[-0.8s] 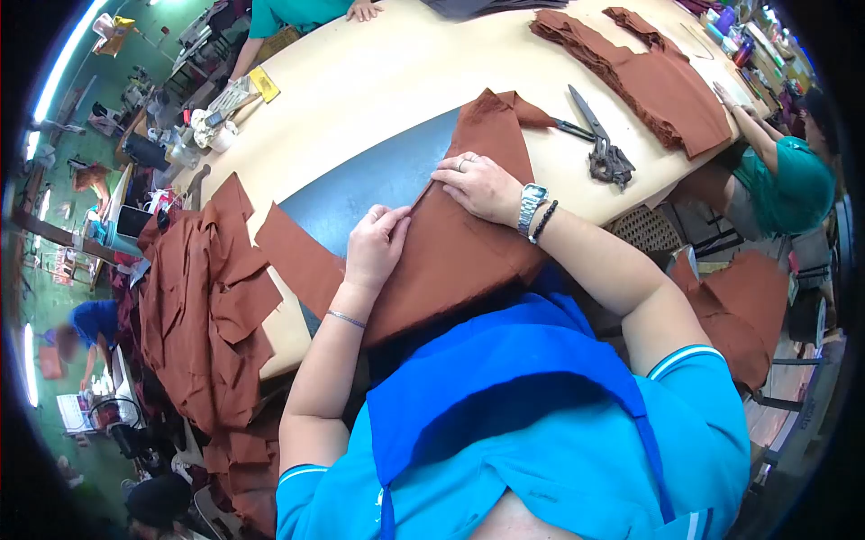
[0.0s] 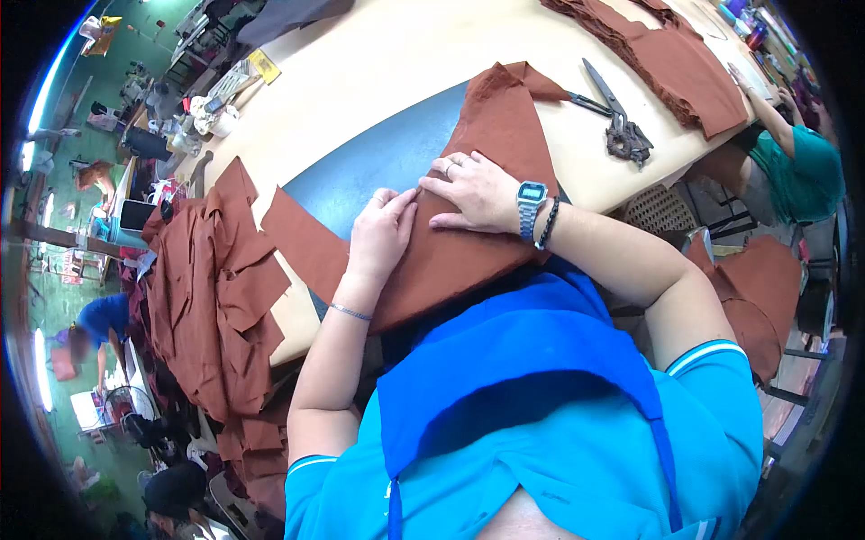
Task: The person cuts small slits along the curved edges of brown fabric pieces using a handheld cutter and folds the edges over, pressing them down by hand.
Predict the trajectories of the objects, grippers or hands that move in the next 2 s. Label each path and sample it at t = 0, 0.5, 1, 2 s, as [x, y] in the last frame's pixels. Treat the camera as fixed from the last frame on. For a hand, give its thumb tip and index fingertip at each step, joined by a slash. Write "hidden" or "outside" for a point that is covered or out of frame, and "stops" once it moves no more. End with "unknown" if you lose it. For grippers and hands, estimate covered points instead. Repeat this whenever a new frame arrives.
brown fabric piece with a curved edge: [453, 240] [438, 256] [435, 265] [414, 280]
left hand: [412, 204]/[413, 192] [389, 237]/[393, 226] [369, 250]/[370, 244] [341, 262]/[346, 258]
right hand: [435, 220]/[427, 179] [427, 242]/[417, 187] [413, 261]/[395, 220] [398, 265]/[374, 242]

